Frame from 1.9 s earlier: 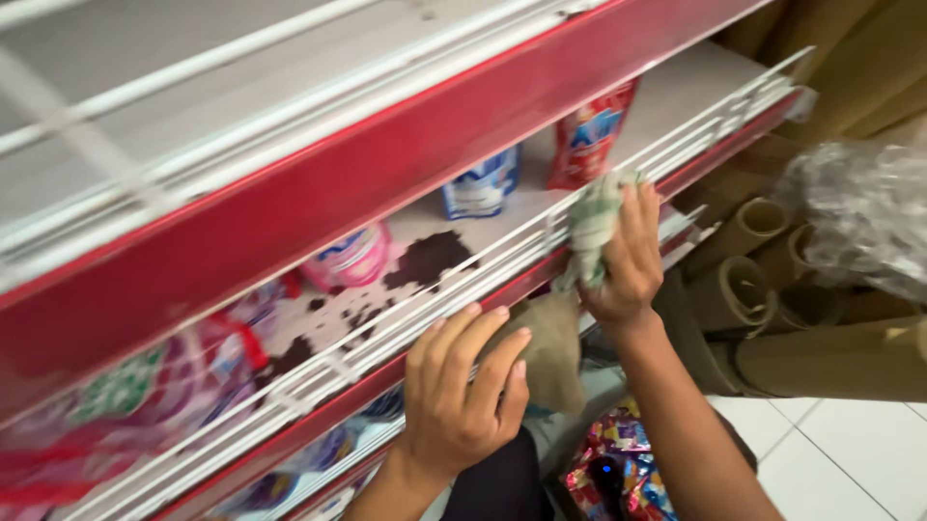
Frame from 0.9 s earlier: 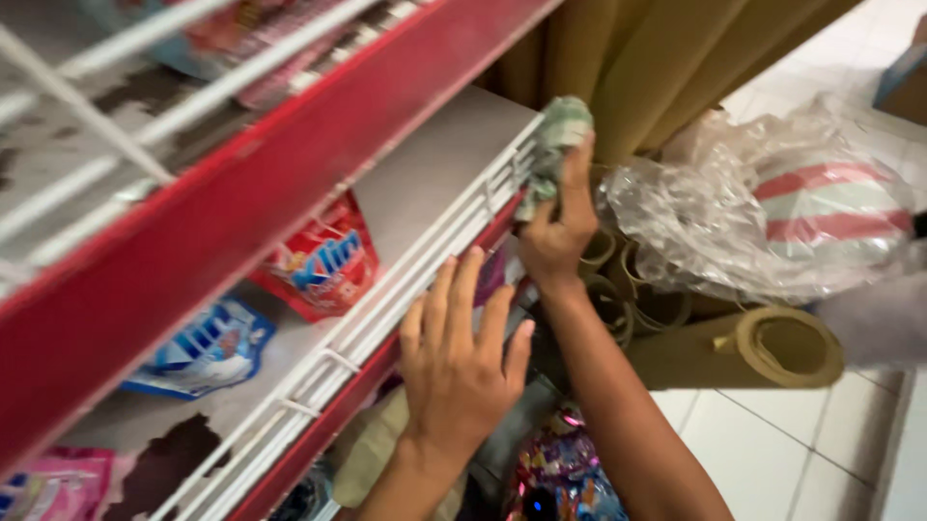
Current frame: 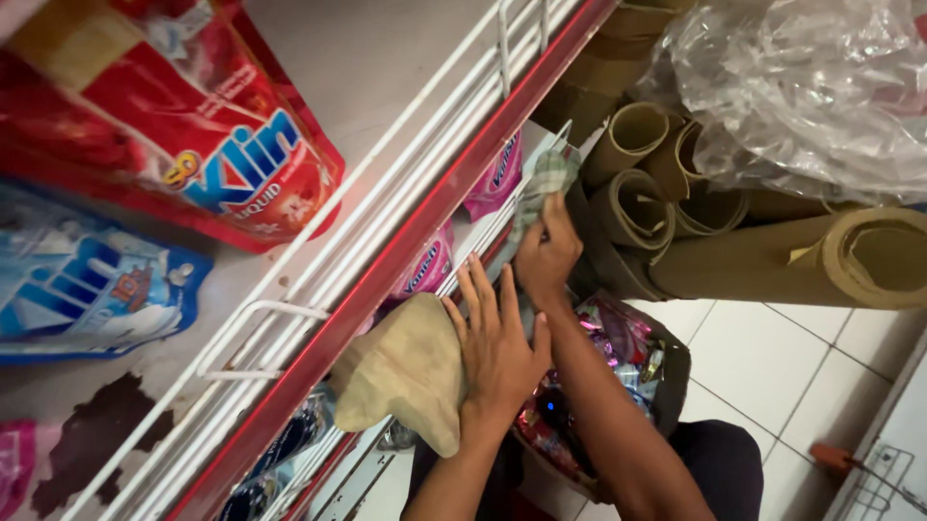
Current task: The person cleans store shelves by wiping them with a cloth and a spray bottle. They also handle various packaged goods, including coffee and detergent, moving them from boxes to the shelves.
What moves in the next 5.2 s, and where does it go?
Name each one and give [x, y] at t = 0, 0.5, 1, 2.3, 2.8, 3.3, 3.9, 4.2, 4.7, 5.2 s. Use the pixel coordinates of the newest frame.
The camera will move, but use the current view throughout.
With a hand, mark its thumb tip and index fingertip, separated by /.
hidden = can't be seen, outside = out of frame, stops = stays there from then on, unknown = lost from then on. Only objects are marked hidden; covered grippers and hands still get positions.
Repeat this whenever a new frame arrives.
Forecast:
green checked cloth: [543, 185] [483, 268] [479, 329] [314, 471] outside outside outside outside outside [521, 515]
left hand: [543, 318]/[502, 266] [554, 375]/[497, 324] [465, 497]/[461, 469] outside outside outside outside outside outside outside/[519, 508]
right hand: [541, 220]/[544, 194] [497, 299]/[488, 279] [503, 354]/[495, 329] [327, 495]/[313, 478] outside outside outside outside outside outside/[537, 490]

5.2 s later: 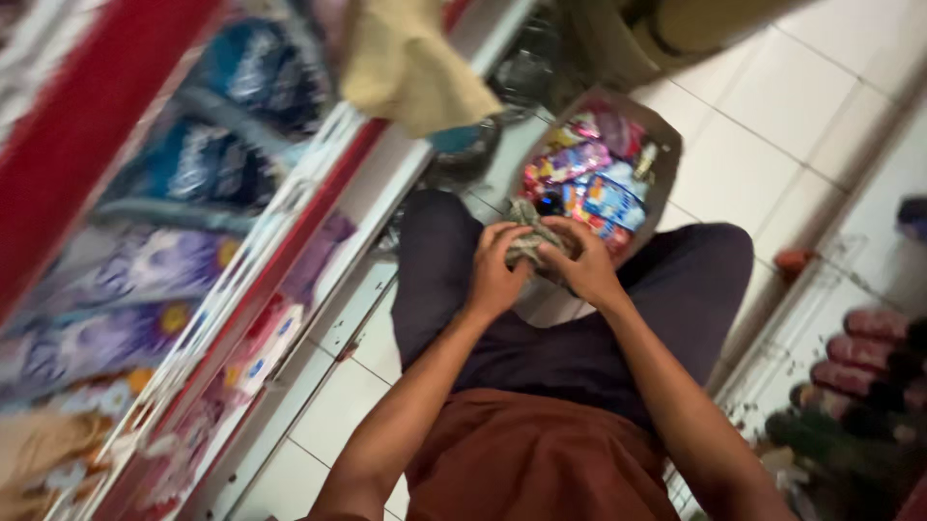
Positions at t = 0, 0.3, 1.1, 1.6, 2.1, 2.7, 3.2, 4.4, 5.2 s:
green checked cloth: [530, 239] [565, 243] [646, 230] [632, 228] [627, 231] [629, 227] [586, 180] [699, 200] [660, 221]
blue detergent sachet: [613, 203] [613, 203] [613, 203] [613, 203] [613, 203] [591, 183] [546, 210] [574, 225] [545, 224]
left hand: [526, 257]/[529, 228] [543, 229]/[542, 219] [605, 238]/[601, 209] [600, 223]/[601, 217] [601, 202]/[587, 183] [593, 179]/[585, 177] [545, 196]/[549, 195] [583, 224]/[577, 195] [535, 212]/[549, 221]
right hand: [541, 249]/[545, 219] [588, 247]/[591, 238] [719, 232]/[730, 230] [623, 246]/[626, 241] [638, 246]/[656, 229] [646, 231]/[663, 218] [573, 228]/[581, 202] [675, 202]/[724, 197] [557, 231]/[568, 205]

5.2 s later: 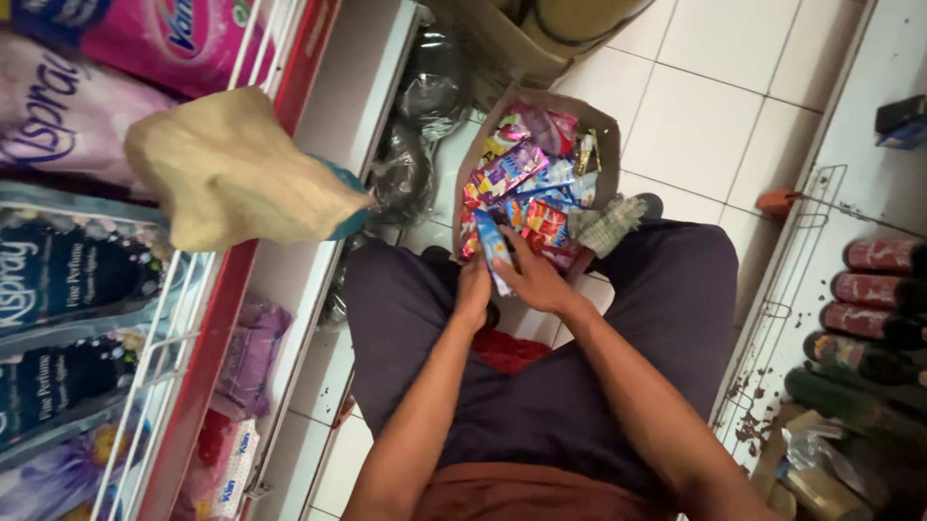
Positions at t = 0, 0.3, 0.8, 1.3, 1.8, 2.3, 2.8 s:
blue detergent sachet: [494, 252] [474, 245] [463, 236] [462, 210] [464, 220] [462, 230] [496, 212]
black barcode scanner: hidden [500, 226] [506, 221] [554, 249] [529, 273] [542, 229] hidden
left hand: [477, 246]/[497, 247] [489, 254]/[470, 236] [482, 249]/[477, 230] [505, 253]/[480, 211] [498, 252]/[478, 216] [497, 258]/[478, 227] [496, 298]/[461, 244]
right hand: [499, 268]/[507, 234] [516, 236]/[522, 221] [510, 242]/[524, 232] [543, 285]/[546, 269] [525, 305]/[532, 302] [530, 254]/[542, 251] [484, 260]/[491, 227]

